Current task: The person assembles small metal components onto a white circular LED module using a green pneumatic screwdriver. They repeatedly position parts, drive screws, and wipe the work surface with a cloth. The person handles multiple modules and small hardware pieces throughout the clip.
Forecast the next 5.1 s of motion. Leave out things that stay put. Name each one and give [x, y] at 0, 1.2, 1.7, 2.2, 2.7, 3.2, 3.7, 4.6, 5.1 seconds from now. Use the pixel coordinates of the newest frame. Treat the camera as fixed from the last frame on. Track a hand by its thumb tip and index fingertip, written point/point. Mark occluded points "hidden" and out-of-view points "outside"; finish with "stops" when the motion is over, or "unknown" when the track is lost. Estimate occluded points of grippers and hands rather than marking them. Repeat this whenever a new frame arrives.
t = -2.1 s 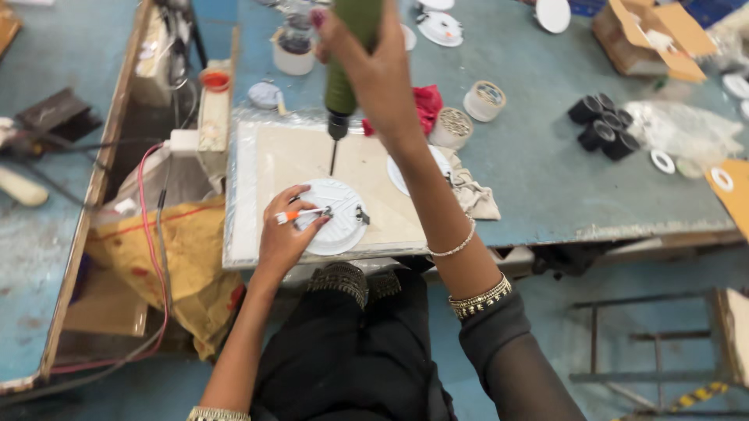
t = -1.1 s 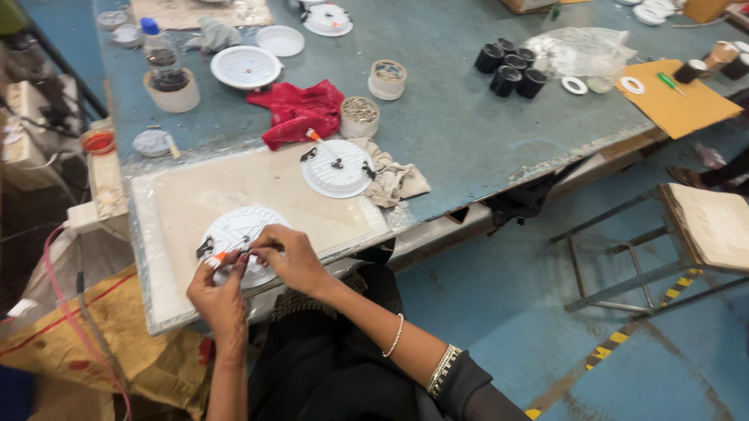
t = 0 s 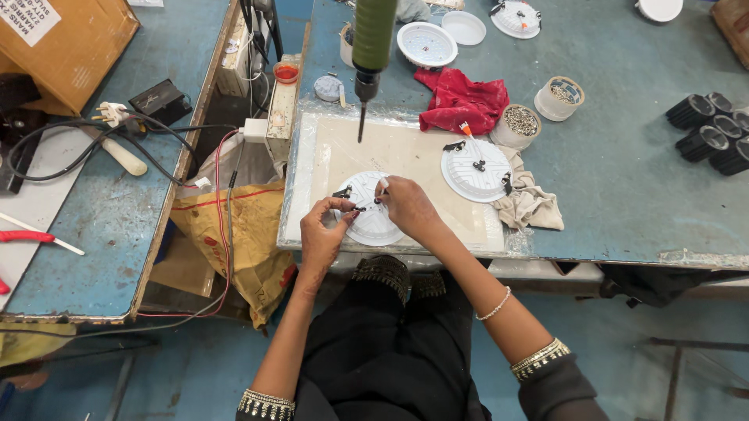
small black cable clamp: [358, 209] [358, 207] [359, 211] [355, 206] [352, 196] [351, 197] [350, 201] [368, 203] [371, 200]
left hand: [354, 213]/[349, 206] [355, 214]/[350, 206] [355, 215]/[351, 207] [353, 211]/[347, 204] [353, 205]/[347, 200] [351, 205]/[345, 201] [349, 207]/[342, 202] [373, 206]/[369, 199] [367, 241]/[373, 222]
right hand: [380, 197]/[380, 194] [388, 207]/[381, 201] [384, 206]/[379, 202] [380, 203]/[383, 198] [387, 210]/[375, 199] [380, 204]/[375, 199] [374, 210]/[372, 204] [374, 213]/[373, 199] [382, 205]/[381, 198]

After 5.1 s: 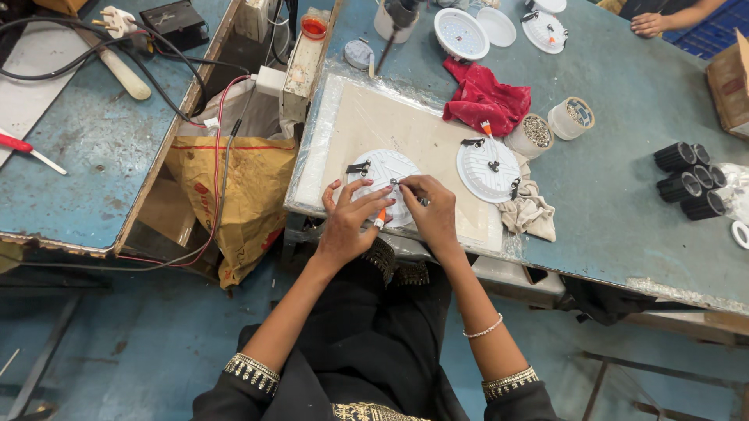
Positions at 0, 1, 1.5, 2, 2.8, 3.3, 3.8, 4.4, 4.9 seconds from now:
green pneumatic screwdriver: [400, 14] [400, 14] [434, 26] [475, 41] [513, 79] [505, 82] [517, 72] [499, 76] [499, 72]
small black cable clamp: [396, 181] [427, 158] stops
right hand: [403, 188]/[403, 181] [434, 107]/[444, 89] unknown

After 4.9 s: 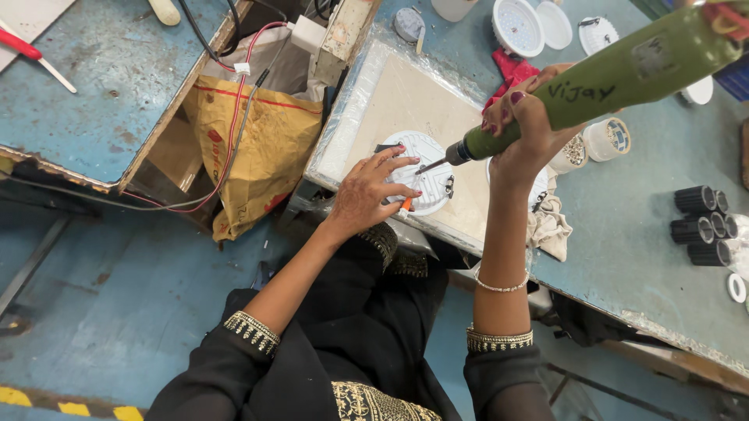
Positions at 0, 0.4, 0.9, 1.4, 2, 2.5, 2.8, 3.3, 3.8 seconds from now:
green pneumatic screwdriver: [585, 94] [576, 94] [631, 92] [606, 98] [602, 110] [625, 39] [598, 16] outside hidden
small black cable clamp: [465, 161] [465, 161] [465, 161] [465, 161] [465, 161] [465, 161] [465, 161] [465, 173] [445, 169]
right hand: [522, 96]/[545, 81] [513, 101]/[537, 82] [563, 95]/[586, 79] [546, 106]/[583, 82] [535, 111]/[560, 97] [585, 32]/[598, 20] [634, 9]/outside [462, 177]/[461, 166] [450, 173]/[449, 165]

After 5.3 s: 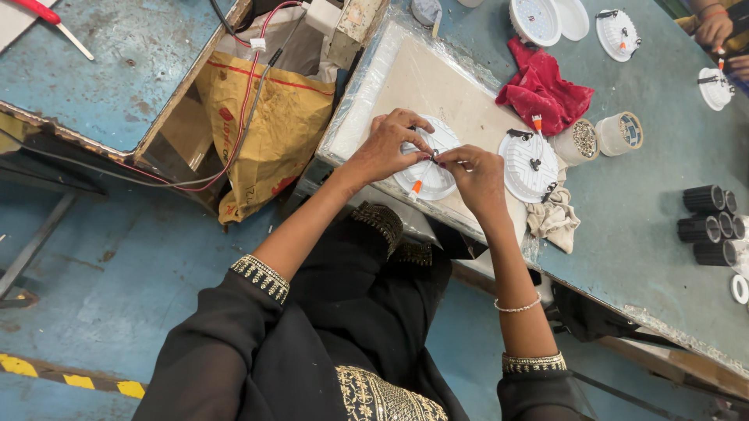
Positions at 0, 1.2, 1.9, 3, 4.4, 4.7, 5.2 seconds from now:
green pneumatic screwdriver: hidden outside [625, 63] [617, 63] [622, 100] [609, 92] [497, 78]
left hand: [425, 160]/[427, 157] [427, 165]/[428, 161] [427, 164]/[428, 159] [426, 163]/[429, 157] [428, 156]/[434, 152] [420, 134]/[435, 118] [420, 136]/[434, 126]
right hand: [447, 161]/[440, 155] outside [674, 81]/[583, 60] [638, 89]/[562, 68] [663, 131]/[567, 99] [639, 112]/[552, 90] [575, 91]/[522, 79]

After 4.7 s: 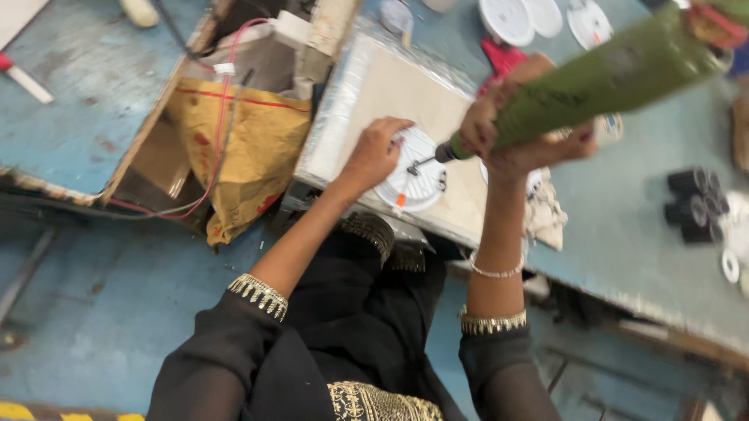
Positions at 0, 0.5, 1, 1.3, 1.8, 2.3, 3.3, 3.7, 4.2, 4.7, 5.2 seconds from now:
green pneumatic screwdriver: [573, 94] [502, 98] [517, 95] [510, 70] [563, 75] [579, 94] [589, 103] [580, 96] [588, 95] [597, 102] [588, 97]
left hand: [394, 143]/[408, 126] [394, 146]/[408, 135] [395, 150]/[401, 143] [375, 145]/[393, 129] [393, 140]/[404, 129] [393, 140]/[402, 129] [395, 143]/[402, 132] stops
right hand: [602, 116]/[515, 96] [538, 96]/[485, 86] [513, 111]/[497, 71] [461, 75]/[466, 76] [497, 83]/[512, 70] [511, 96]/[520, 93] [538, 100]/[549, 90] [522, 98]/[535, 89] [536, 95]/[547, 84] [540, 101]/[551, 91] [534, 91]/[543, 86]

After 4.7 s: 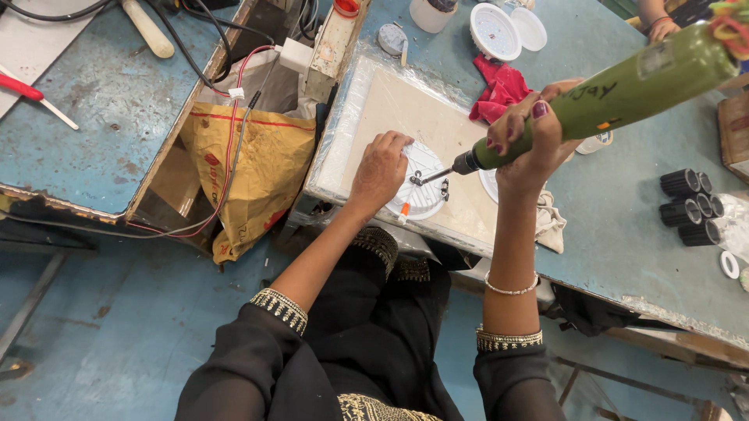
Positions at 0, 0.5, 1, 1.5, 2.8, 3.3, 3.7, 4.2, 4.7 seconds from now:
green pneumatic screwdriver: [591, 105] [583, 102] [567, 98] [573, 100] [571, 94] [567, 94] [556, 95] [564, 82] [537, 67]
left hand: [404, 156]/[409, 142] [404, 155]/[410, 141] [404, 155]/[409, 141] [403, 156]/[408, 143] [403, 155]/[409, 143] [402, 154]/[408, 142] [403, 155]/[408, 141] [401, 154]/[408, 142] [393, 196]/[410, 175]
right hand: [539, 106]/[549, 98] [533, 98]/[541, 93] [516, 89]/[524, 91] [518, 92]/[526, 91] [607, 119]/[528, 99] [597, 119]/[521, 102] [582, 117]/[512, 98] [593, 113]/[524, 89] [579, 85]/[517, 74]

